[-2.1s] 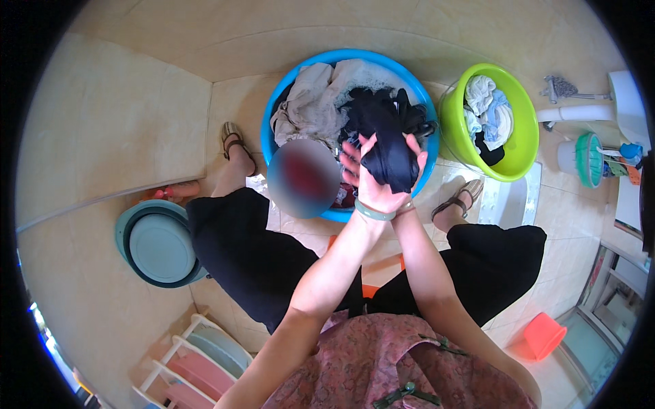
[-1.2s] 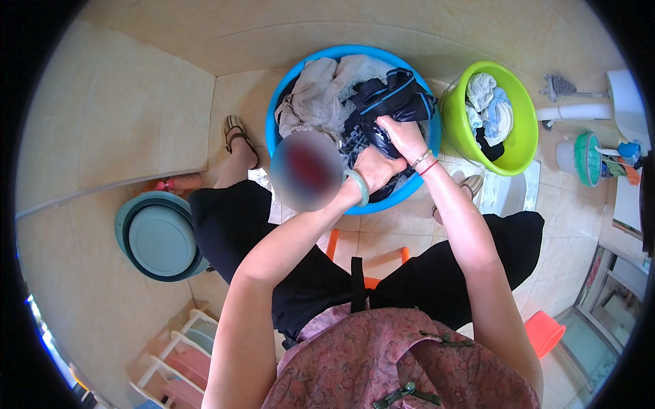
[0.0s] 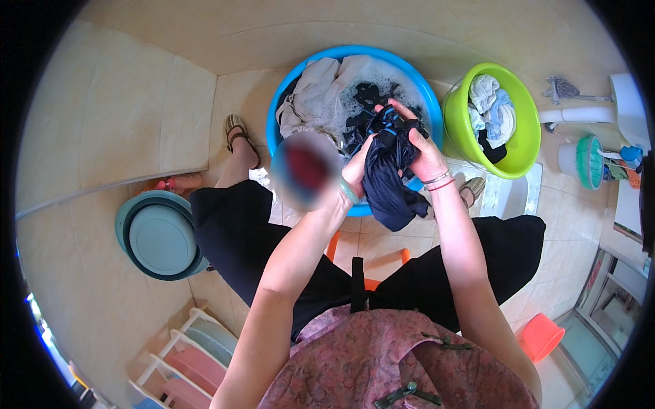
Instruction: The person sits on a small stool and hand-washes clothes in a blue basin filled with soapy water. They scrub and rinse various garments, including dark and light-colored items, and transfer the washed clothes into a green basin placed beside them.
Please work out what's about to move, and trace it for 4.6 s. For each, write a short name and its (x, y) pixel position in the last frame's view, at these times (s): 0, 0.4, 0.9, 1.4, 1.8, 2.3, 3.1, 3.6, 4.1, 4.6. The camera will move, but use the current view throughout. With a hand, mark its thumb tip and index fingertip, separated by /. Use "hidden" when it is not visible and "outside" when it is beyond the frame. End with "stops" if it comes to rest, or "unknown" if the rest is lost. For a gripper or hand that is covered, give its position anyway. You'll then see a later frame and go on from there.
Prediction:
navy garment with blue trim: (391, 167) (391, 172) (392, 165) (378, 159) (381, 153) (392, 120) (494, 134) stops
navy garment with blue trim: hidden hidden hidden hidden hidden hidden (382, 149) (370, 142) (368, 146) (409, 131)
left hand: (376, 131)/(396, 141) (383, 133)/(406, 140) (417, 165)/(418, 158) (403, 175)/(392, 163) (403, 170)/(371, 140) (399, 126)/(400, 112) (468, 144)/(467, 120) (361, 158)/(351, 144) (355, 133)/(358, 126) (368, 165)/(364, 125)
right hand: (415, 128)/(393, 103) (415, 132)/(392, 114) (394, 125)/(376, 101) (371, 120)/(370, 128) (383, 116)/(376, 127) (429, 128)/(407, 121) (501, 141)/(512, 133) (388, 152)/(388, 133) (374, 165)/(375, 154) (440, 114)/(429, 98)

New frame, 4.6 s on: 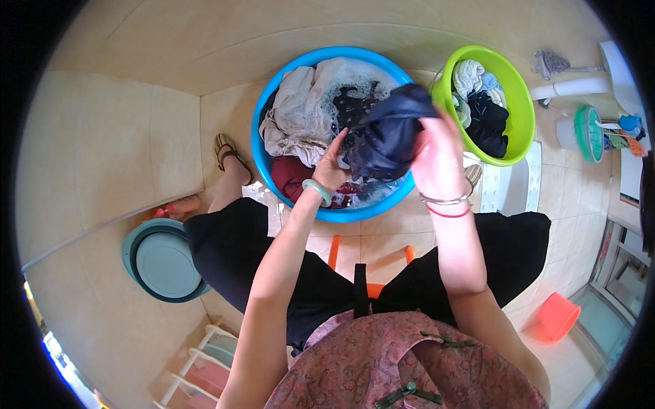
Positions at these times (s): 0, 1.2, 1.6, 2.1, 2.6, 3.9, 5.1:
navy garment with blue trim: (389, 135) (360, 130) (360, 111) (359, 118) (360, 141) (345, 133) (362, 141)
left hand: (357, 170)/(348, 130) (347, 153)/(337, 135) (335, 123)/(347, 120) (344, 128)/(362, 127) (339, 134)/(349, 130) (338, 120)/(356, 126) (367, 164)/(363, 122)
right hand: (418, 114)/(405, 97) (362, 157)/(368, 156) (361, 141)/(358, 133) (320, 162)/(328, 153) (361, 114)/(368, 121) (325, 188)/(339, 179) (376, 151)/(365, 133)

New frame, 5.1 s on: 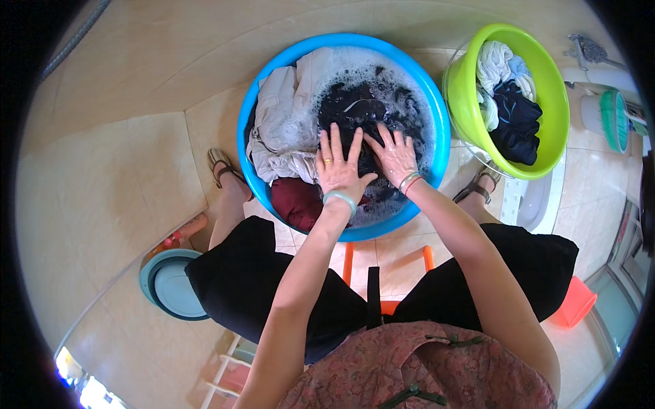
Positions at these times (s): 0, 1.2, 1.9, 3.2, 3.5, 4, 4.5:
navy garment with blue trim: (362, 151) (338, 202) (370, 189) (379, 218) (366, 193) (359, 158) (523, 112)
left hand: (371, 174)/(361, 128) (320, 167)/(339, 159) (331, 166)/(370, 158) (388, 224)/(394, 228) (363, 195)/(367, 196) (302, 153)/(333, 134) (518, 108)/(492, 64)
right hand: (381, 153)/(366, 134) (335, 242)/(322, 247) (374, 163)/(375, 148) (359, 169)/(339, 187) (355, 155)/(343, 160) (386, 159)/(379, 136) (552, 119)/(549, 108)

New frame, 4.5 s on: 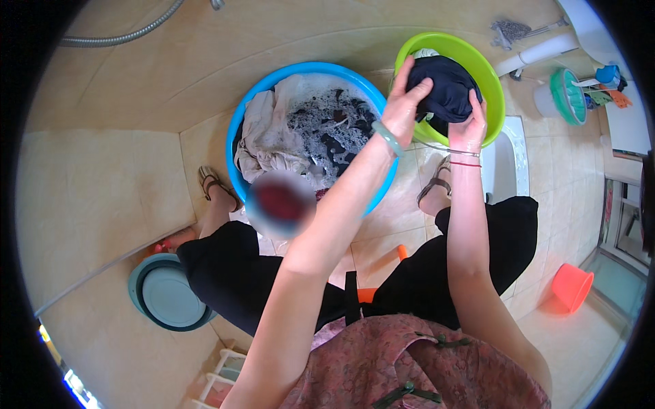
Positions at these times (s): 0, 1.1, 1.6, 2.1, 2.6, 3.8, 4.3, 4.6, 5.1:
navy garment with blue trim: (443, 88) (441, 104) stops
dark brown garment: hidden (344, 130) (340, 109) (349, 105) (306, 123) (310, 113) stops
black garment with pink and white bow print: hidden hidden (332, 135) (332, 135) (332, 135) (326, 143) (309, 156) (339, 150) (337, 167)
left hand: (430, 80)/(413, 60) (332, 157)/(334, 155) (332, 140)/(302, 117) (291, 128)/(290, 114) (260, 137)/(248, 131) (313, 130)/(330, 129) (303, 150)/(311, 153) (315, 155)/(325, 157) (330, 176)/(328, 161)
right hand: (474, 90)/(473, 84) (336, 131)/(341, 123) (345, 109)/(338, 99) (393, 81)/(377, 69) (353, 138)/(366, 106) (295, 200)/(304, 189) (304, 159)/(311, 162) (358, 132)/(360, 135) (341, 166)/(348, 152)

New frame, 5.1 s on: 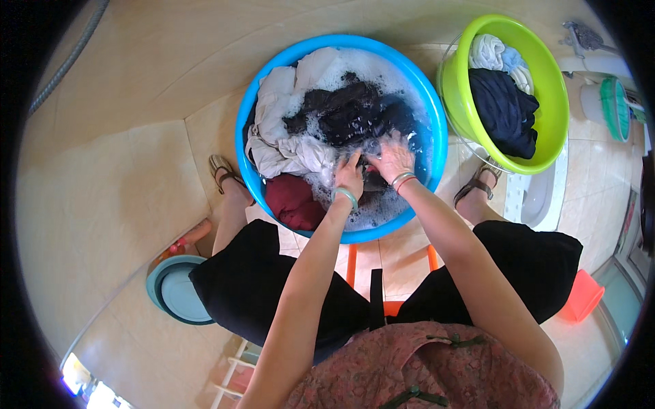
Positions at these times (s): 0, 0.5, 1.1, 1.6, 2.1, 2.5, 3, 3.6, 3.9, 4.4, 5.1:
black garment with pink and white bow print: (372, 169) (364, 179) (365, 187) (371, 173) (368, 160) (361, 162) (355, 190) (365, 189) (371, 183) (327, 206) (364, 225)
left hand: (361, 167)/(359, 149) (334, 155)/(348, 143) (323, 156)/(344, 146) (330, 160)/(339, 153) (357, 161)/(348, 141) (340, 141)/(362, 140) (309, 156)/(321, 147) (325, 150)/(342, 145) (351, 166)/(344, 152) (320, 150)/(343, 140) (307, 170)/(331, 158)
right hand: (374, 157)/(383, 140) (349, 167)/(361, 157) (313, 205)/(323, 197) (394, 128)/(400, 122) (382, 151)/(378, 135) (355, 169)/(362, 153) (311, 210)/(326, 201) (378, 138)/(377, 137) (393, 137)/(388, 136) (373, 202)/(374, 204) (403, 161)/(400, 150)

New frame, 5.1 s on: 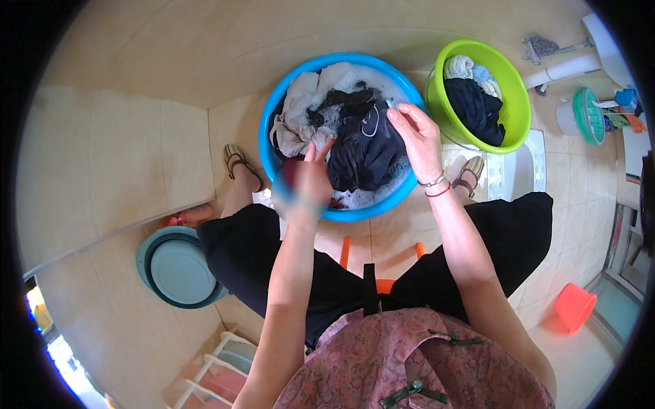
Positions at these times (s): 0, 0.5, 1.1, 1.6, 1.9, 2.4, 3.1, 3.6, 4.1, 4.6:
black garment with pink and white bow print: (366, 146) (408, 123) (370, 145) (369, 175) (373, 174) (374, 156) (376, 151) (381, 168) (375, 167) (383, 156)
left hand: (316, 148)/(334, 147) (334, 176)/(330, 165) (369, 176)/(364, 133) (358, 166)/(359, 158) (362, 164)/(358, 153) (347, 137)/(374, 141) (352, 155)/(374, 142) (376, 158)/(375, 154) (372, 160)/(377, 158) (362, 146)/(385, 150)
right hand: (391, 115)/(390, 112) (485, 99)/(473, 72) (374, 166)/(370, 141) (374, 164)/(373, 153) (375, 155)/(376, 150) (385, 157)/(389, 153) (414, 133)/(395, 124) (372, 139)/(376, 129) (381, 114)/(368, 115) (422, 121)/(385, 112)

